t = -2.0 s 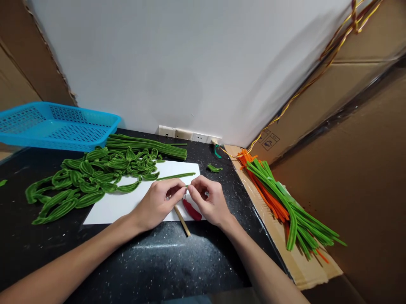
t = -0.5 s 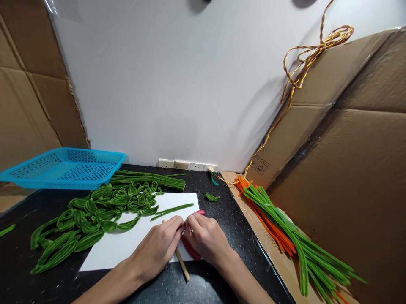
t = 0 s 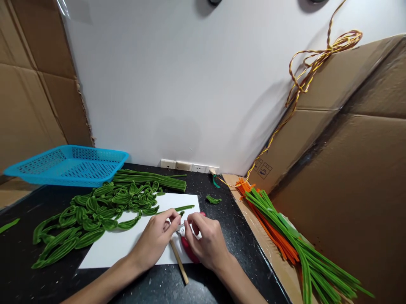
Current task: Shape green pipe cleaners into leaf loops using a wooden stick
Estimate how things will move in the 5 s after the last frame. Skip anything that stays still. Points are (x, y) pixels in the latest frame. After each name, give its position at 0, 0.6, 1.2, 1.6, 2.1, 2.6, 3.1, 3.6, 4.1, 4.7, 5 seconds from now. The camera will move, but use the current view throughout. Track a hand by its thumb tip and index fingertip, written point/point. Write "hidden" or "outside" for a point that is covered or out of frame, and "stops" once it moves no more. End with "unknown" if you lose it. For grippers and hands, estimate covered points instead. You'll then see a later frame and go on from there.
short green pipe cleaner piece: (181, 215) (182, 220) (181, 223) (182, 224) (182, 224) (181, 224) (181, 224) (182, 222) (183, 220) (186, 217) (178, 221)
left hand: (183, 216)/(179, 229) (181, 224)/(177, 234) (181, 225)/(181, 234) (182, 225)/(175, 237) (183, 227)/(173, 241) (183, 225)/(173, 238) (186, 222)/(181, 232) (185, 217)/(185, 221) (185, 218)/(185, 219) (186, 217)/(183, 227) (178, 218)/(171, 224)
right hand: (187, 223)/(187, 230) (188, 223)/(187, 230) (186, 222)/(187, 228) (185, 224)/(187, 233) (185, 226)/(187, 236) (186, 224)/(184, 233) (185, 223)/(183, 224) (183, 225)/(180, 221) (188, 222)/(183, 222) (192, 216)/(188, 215) (186, 223)/(180, 216)

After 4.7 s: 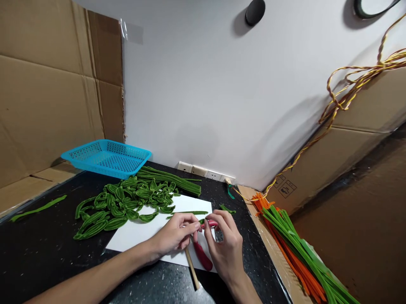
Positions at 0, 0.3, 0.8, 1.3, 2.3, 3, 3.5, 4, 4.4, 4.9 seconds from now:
short green pipe cleaner piece: (202, 222) (195, 224) (198, 223) (200, 224) (202, 215) (196, 208) stops
left hand: (204, 222)/(198, 231) (196, 221)/(188, 226) (199, 223)/(199, 223) (204, 220)/(197, 227) (196, 213)/(191, 222) (179, 215)/(180, 222) (183, 233)/(179, 236) (180, 223)/(177, 228) stops
right hand: (209, 222)/(205, 220) (202, 228)/(197, 219) (205, 225)/(199, 228) (201, 224)/(199, 231) (205, 216)/(202, 218) (196, 193)/(195, 195) (199, 192)/(198, 195) (198, 195)/(195, 199) (205, 194)/(203, 196) (205, 196)/(202, 190)

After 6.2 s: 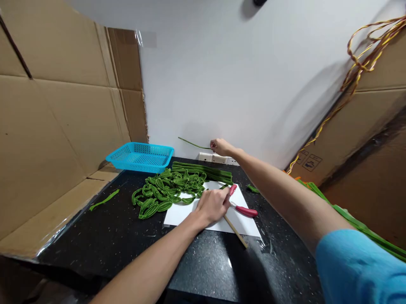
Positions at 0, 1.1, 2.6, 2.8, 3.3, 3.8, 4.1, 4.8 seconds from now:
long green pipe cleaner: (203, 148) (226, 153) (218, 125) (219, 129) (216, 148) (214, 157) (217, 153) (244, 197)
left hand: (227, 200)/(228, 200) (225, 154)/(219, 158) (197, 125)/(194, 128) (201, 127)/(198, 129) (201, 146)/(197, 147) (199, 156)/(196, 157) (200, 148)/(197, 150) (231, 198)/(232, 194)
right hand: (209, 154)/(209, 150) (229, 155)/(231, 157) (237, 134)/(238, 130) (237, 139)/(239, 135) unknown

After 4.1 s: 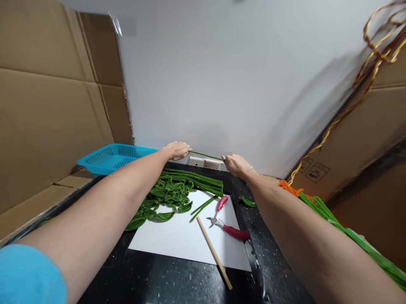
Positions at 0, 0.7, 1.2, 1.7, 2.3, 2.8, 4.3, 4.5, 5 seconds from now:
long green pipe cleaner: (207, 156) (231, 212) (219, 202) (225, 199) (232, 197) (229, 202) (231, 205) (234, 204) (236, 200)
left hand: (188, 150)/(185, 152) (215, 213)/(217, 208) (216, 207)/(214, 217) (220, 211)/(215, 228) (233, 238)/(230, 249) (231, 234)/(228, 247) (229, 224)/(223, 235) (225, 218)/(226, 218) (227, 221)/(229, 238)
right hand: (222, 157)/(227, 165) (248, 192)/(246, 203) (228, 200)/(219, 190) (233, 196)/(228, 210) (227, 194)/(214, 194) (223, 197)/(216, 193) (228, 199)/(228, 200) (229, 198)/(228, 199) (238, 197)/(228, 187)

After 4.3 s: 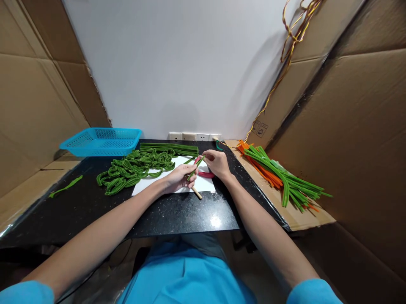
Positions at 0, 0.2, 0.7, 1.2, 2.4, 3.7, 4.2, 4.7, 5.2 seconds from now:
left hand: (199, 165)/(197, 174) (198, 163)/(199, 165) (198, 164)/(201, 174) (211, 178)/(215, 186) (199, 163)/(197, 170) (201, 168)/(202, 173) (205, 169)/(203, 181) (211, 176)/(212, 188) (211, 176)/(216, 183)
right hand: (202, 156)/(202, 157) (202, 154)/(202, 156) (206, 150)/(200, 146) (196, 155)/(195, 160) (207, 149)/(203, 146) (202, 153)/(202, 153) (200, 152)/(201, 153) (197, 156)/(199, 156) (195, 158)/(195, 157)

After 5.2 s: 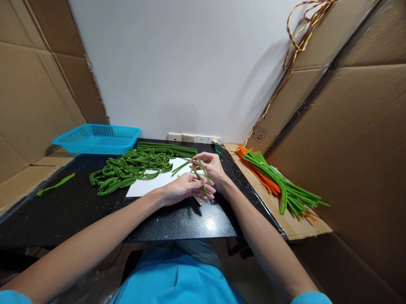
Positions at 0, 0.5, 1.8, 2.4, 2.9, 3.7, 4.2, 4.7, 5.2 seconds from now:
long green pipe cleaner: (197, 160) (197, 160) (197, 166) (205, 170) (207, 171) (207, 167) stops
left hand: (209, 179)/(213, 187) (210, 179)/(215, 186) (213, 191)/(214, 202) (211, 206)/(206, 216) (210, 203)/(203, 216) (211, 197)/(208, 202) (210, 193)/(207, 199) stops
right hand: (194, 160)/(193, 159) (194, 159)/(191, 158) (199, 162)/(189, 155) (199, 161)/(202, 169) (200, 161)/(206, 170) (200, 160)/(206, 171) (202, 158)/(207, 172) (199, 159)/(203, 171) (201, 157)/(207, 169)

